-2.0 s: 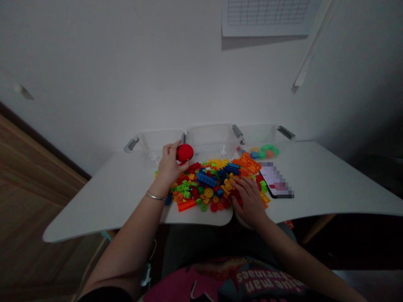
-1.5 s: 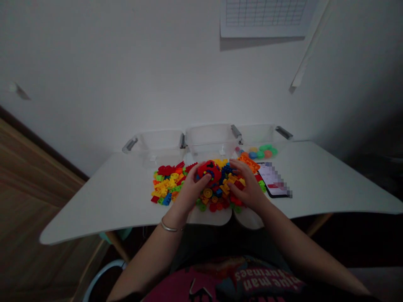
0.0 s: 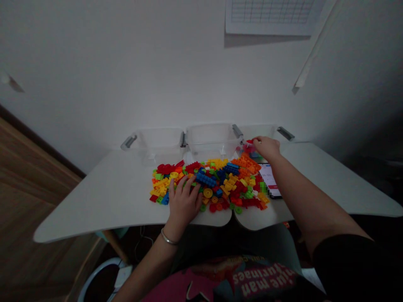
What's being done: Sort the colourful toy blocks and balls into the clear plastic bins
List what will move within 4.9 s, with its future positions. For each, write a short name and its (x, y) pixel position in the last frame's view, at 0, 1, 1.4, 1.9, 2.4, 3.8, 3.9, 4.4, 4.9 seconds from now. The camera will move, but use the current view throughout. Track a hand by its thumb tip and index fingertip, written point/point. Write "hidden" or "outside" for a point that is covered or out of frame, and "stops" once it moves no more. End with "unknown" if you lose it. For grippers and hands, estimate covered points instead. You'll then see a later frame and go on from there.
light blue long block: (205, 180) (205, 180) (205, 180) (208, 180) (209, 181) (200, 168) (200, 167) (197, 165) (181, 153)
left hand: (199, 193)/(200, 186) (200, 192)/(201, 185) (200, 192)/(199, 185) (202, 189)/(201, 175) (202, 184)/(208, 171) (201, 172)/(194, 165) (199, 171)/(193, 165) (197, 170)/(190, 163) (182, 157)/(174, 150)
right hand: (256, 140)/(253, 142) (231, 190)/(228, 177) (228, 194)/(224, 182) (230, 193)/(228, 181) (230, 194)/(227, 183) (239, 191)/(236, 175) (238, 190)/(236, 174) (234, 188)/(234, 171) (232, 188)/(233, 171)

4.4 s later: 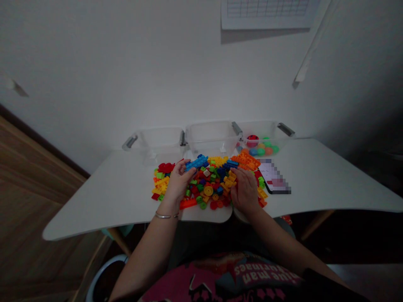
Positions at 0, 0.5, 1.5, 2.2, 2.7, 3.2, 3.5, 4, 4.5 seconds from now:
light blue long block: (196, 163) (180, 152) (170, 149) (175, 154) stops
left hand: (196, 168)/(189, 161) (181, 156)/(173, 149) (166, 141)/(164, 143) (201, 180)/(202, 168) (210, 197)/(211, 183) (214, 194)/(214, 180) (227, 189)/(232, 177) (229, 186)/(232, 182) (225, 185)/(226, 180)

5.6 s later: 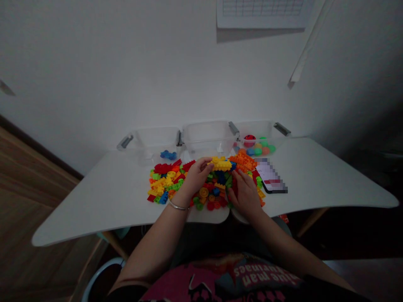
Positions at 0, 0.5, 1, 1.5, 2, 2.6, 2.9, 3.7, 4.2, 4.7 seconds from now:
yellow long block: (220, 164) (168, 136) (161, 138) (167, 153) stops
dark blue long block: (227, 166) (227, 166) (227, 166) (227, 166) (227, 166) (228, 165) (228, 165) (219, 161) (157, 133) (160, 143)
left hand: (215, 164)/(215, 162) (153, 134)/(156, 135) (157, 136)/(157, 136) (161, 136)/(159, 132) (226, 175)/(232, 167) (232, 171)/(233, 170) (228, 168)/(229, 167) (211, 163)/(216, 157) (156, 139)/(150, 130) (161, 144)/(161, 139)
right hand: (230, 187)/(233, 171) (230, 187)/(232, 172) (230, 188)/(233, 172) (230, 187)/(233, 172) (230, 188)/(229, 178) (229, 189)/(228, 180) (230, 189)/(228, 180) (230, 189)/(228, 176) stops

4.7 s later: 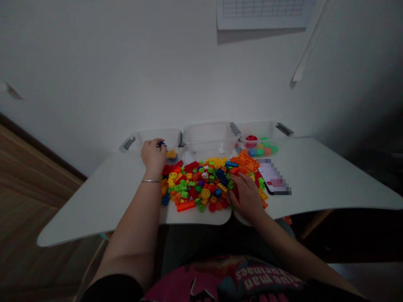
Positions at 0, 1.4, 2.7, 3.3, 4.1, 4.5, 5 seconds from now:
dark blue long block: (161, 144) (170, 155) stops
dark blue long block: (222, 178) (222, 178) (222, 178) (211, 163) (202, 166) (198, 165) (160, 133)
left hand: (162, 145)/(163, 141) (222, 177)/(229, 174) (220, 174)/(219, 174) (208, 167)/(211, 161) (200, 171)/(202, 164) (198, 170)/(199, 163) (160, 137)/(158, 131)
right hand: (231, 191)/(230, 178) (231, 191)/(231, 176) (232, 190)/(232, 177) (233, 190)/(233, 176) (237, 206)/(236, 190) (235, 202)/(235, 187) (236, 201)/(236, 185)

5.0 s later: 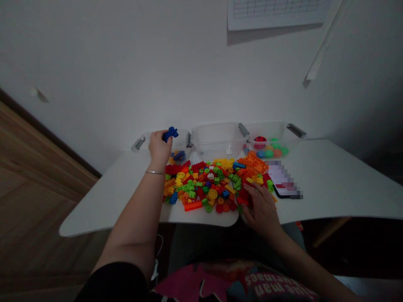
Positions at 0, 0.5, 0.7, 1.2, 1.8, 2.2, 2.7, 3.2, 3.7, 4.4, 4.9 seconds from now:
dark blue long block: (170, 133) (175, 157) stops
large orange block: (256, 163) (256, 163) (256, 163) (256, 163) (256, 163) (256, 163) (255, 163) (263, 151) (244, 121) (224, 150) (223, 150)
left hand: (170, 138)/(167, 132) (173, 143)/(173, 143) (173, 142)/(173, 138) (205, 195)/(205, 181) (205, 193)/(206, 184) stops
right hand: (244, 203)/(244, 187) (243, 202)/(242, 186) (242, 202)/(241, 186) (243, 203)/(241, 187) (265, 173)/(264, 164) (264, 163)/(266, 159) (260, 160)/(259, 160) (268, 147)/(271, 143) (253, 115)/(252, 113) (221, 135)/(223, 140) (246, 144)/(242, 143)

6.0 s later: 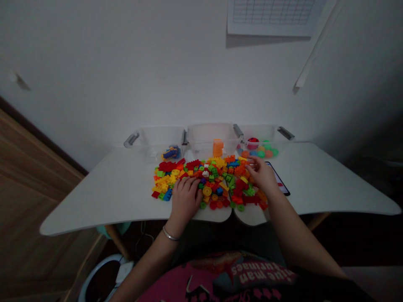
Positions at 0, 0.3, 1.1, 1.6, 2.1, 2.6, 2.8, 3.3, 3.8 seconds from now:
orange long block: (250, 164) (252, 161) (205, 155) (168, 136) (162, 144) (155, 154) (152, 158) stops
left hand: (199, 190)/(200, 180) (199, 189)/(200, 180) (202, 161)/(202, 153) (165, 138)/(167, 137) (167, 143)/(163, 148) (169, 146)/(166, 136) (182, 154)/(180, 142) (210, 190)/(211, 177) (210, 188)/(209, 176)
right hand: (245, 165)/(246, 158) (247, 164)/(251, 154) (235, 171)/(235, 161) (241, 173)/(237, 168) (240, 175)/(236, 171) (241, 173)/(237, 167) (242, 167)/(238, 161) (229, 162)/(225, 155) (232, 157)/(229, 153)

